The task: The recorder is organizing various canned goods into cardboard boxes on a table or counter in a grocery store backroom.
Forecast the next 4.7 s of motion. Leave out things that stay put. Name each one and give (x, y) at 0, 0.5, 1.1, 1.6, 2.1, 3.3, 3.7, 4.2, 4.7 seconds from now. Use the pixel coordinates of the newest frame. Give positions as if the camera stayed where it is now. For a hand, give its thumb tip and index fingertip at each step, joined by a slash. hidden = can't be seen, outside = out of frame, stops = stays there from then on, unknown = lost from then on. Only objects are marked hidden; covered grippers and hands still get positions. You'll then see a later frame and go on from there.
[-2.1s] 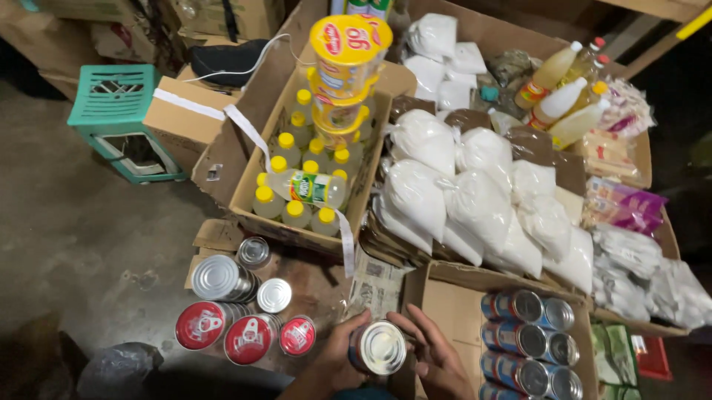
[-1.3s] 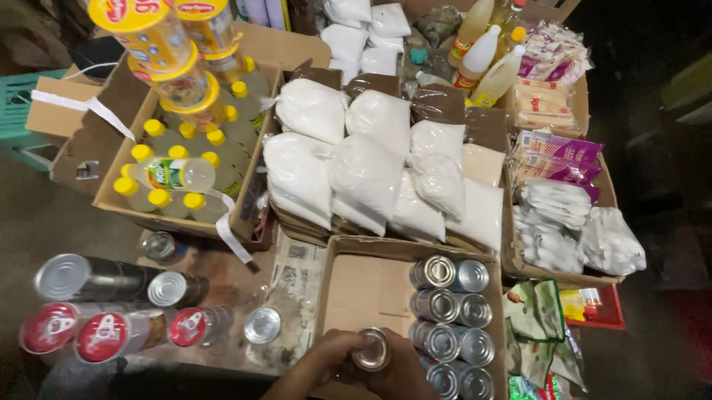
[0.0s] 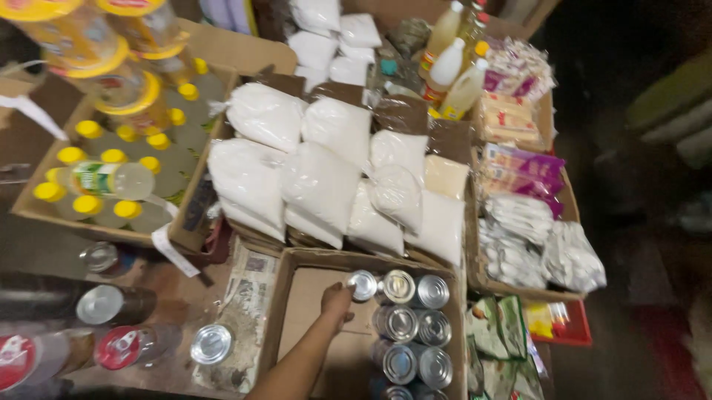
blue and red labeled can: (103, 260) (103, 260) (103, 260) (131, 245) (117, 258) (115, 257) (266, 289) (304, 303) (314, 316)
left hand: (353, 285)/(346, 284) (258, 315)/(248, 293) outside (105, 228)/(125, 238) (115, 236)/(130, 252) (105, 265)/(104, 226) (251, 285)/(266, 269) (283, 325)/(308, 278) (291, 331)/(317, 304)

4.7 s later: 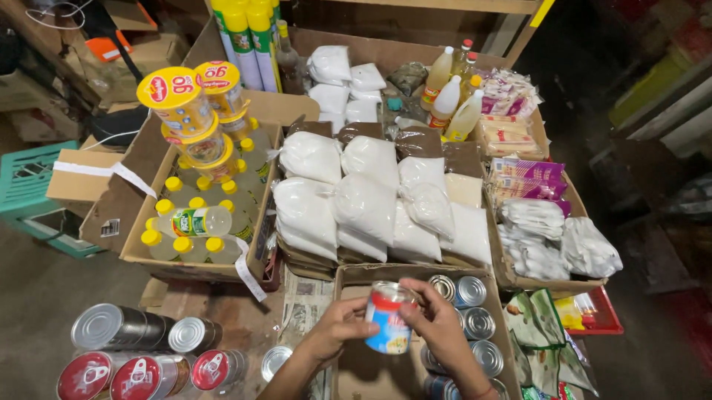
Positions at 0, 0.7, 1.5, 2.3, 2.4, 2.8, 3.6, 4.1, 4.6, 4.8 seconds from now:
blue and red labeled can: (389, 318) (388, 339) (398, 357) (410, 296) (409, 298) (411, 287) (410, 291) (414, 286) (378, 292) (378, 292)
left hand: (375, 331)/(388, 308) (377, 358)/(391, 328) (377, 371)/(390, 336) (400, 315)/(397, 302) (402, 305)/(396, 294) (400, 290)/(403, 288) (405, 296)/(409, 300) (349, 339)/(356, 331) outside outside
right hand: (403, 311)/(402, 285) (395, 348)/(394, 309) (386, 380)/(403, 328) (409, 327)/(412, 292) (412, 316)/(411, 283) (416, 300)/(414, 270) (422, 297)/(420, 280) (408, 315)/(414, 286) (299, 349)/(298, 322) (280, 360)/(281, 332)

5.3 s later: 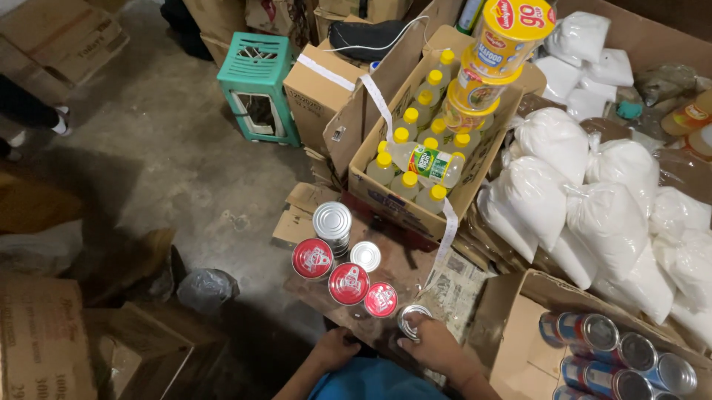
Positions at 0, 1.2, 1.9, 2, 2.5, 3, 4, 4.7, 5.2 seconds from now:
unlabeled silver can: (332, 221) (336, 218) (413, 232) (425, 248) (464, 312) (460, 304) (541, 397) (602, 399) (571, 377)
left hand: (359, 347)/(354, 338) (326, 213)/(325, 214) (393, 249)/(385, 209) (413, 268)/(402, 220) (451, 337)/(474, 272) (430, 298)/(447, 270) (537, 389)/(526, 330) (566, 398)/(566, 378) (535, 367)/(533, 372)
right hand: (401, 342)/(404, 319) (341, 242)/(343, 195) (433, 247)/(414, 239) (453, 263)/(427, 253) (482, 279)/(454, 280) (440, 327)/(495, 263) outside/(520, 387) outside/(554, 396) (535, 383)/(523, 380)

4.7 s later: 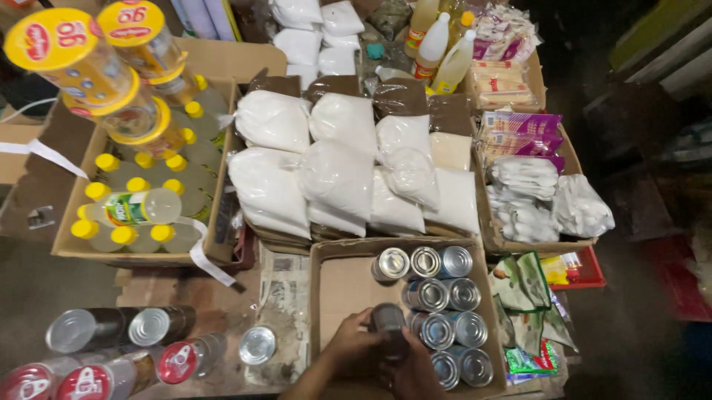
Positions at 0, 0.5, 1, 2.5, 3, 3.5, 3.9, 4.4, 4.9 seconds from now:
unlabeled silver can: (389, 330) (392, 310) (390, 302) (391, 295) stops
unlabeled silver can: (78, 330) (78, 330) (78, 330) (78, 330) (70, 326) (68, 292) (94, 303) (211, 331) (250, 324)
left hand: (388, 334)/(389, 314) (385, 310)/(389, 313) (381, 303)/(386, 305) (163, 342)/(168, 309) (42, 346)/(33, 328) (42, 312)/(52, 294) (73, 335)/(67, 281) (189, 372)/(162, 298) (223, 320)/(244, 311)
right hand: (405, 331)/(385, 336) (390, 323)/(383, 325) (387, 312)/(384, 316) (191, 325)/(190, 302) (113, 333)/(67, 303) (67, 322)/(48, 267) (123, 285)/(121, 267) (258, 294)/(229, 298) (272, 341)/(280, 307)

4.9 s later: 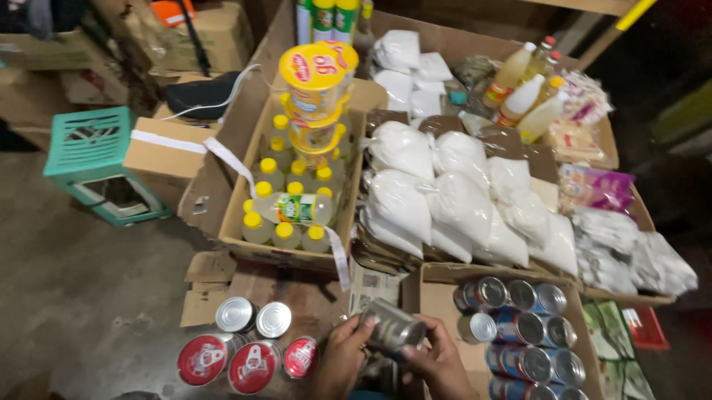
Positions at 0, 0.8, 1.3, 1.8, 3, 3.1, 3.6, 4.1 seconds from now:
unlabeled silver can: (393, 329) (486, 386) (502, 368) (493, 344) (493, 329) stops
left hand: (368, 321)/(380, 318) (479, 362)/(483, 376) (484, 358)/(485, 352) (481, 336)/(476, 339) (476, 325)/(474, 329) (473, 330)/(473, 337) (459, 360)/(456, 357) (369, 340)/(340, 320)
right hand: (409, 348)/(410, 319) (477, 382)/(460, 373) (506, 373)/(484, 366) (494, 349)/(477, 343) (485, 339)/(471, 334) (478, 345)/(467, 343) (457, 351)/(444, 346) (356, 311)/(348, 309)

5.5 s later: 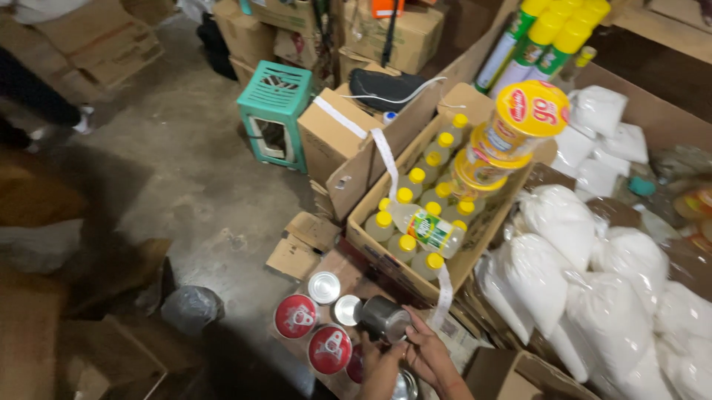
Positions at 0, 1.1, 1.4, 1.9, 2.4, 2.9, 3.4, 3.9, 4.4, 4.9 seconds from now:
unlabeled silver can: (384, 320) outside outside outside outside outside outside outside outside outside
left hand: (402, 344)/(371, 325) outside/(457, 385) outside/(458, 381) outside/(477, 386) outside/(458, 392) outside/(473, 396) outside outside outside outside
right hand: (407, 328)/(400, 307) outside outside/(497, 394) outside/(454, 392) outside outside outside outside outside outside

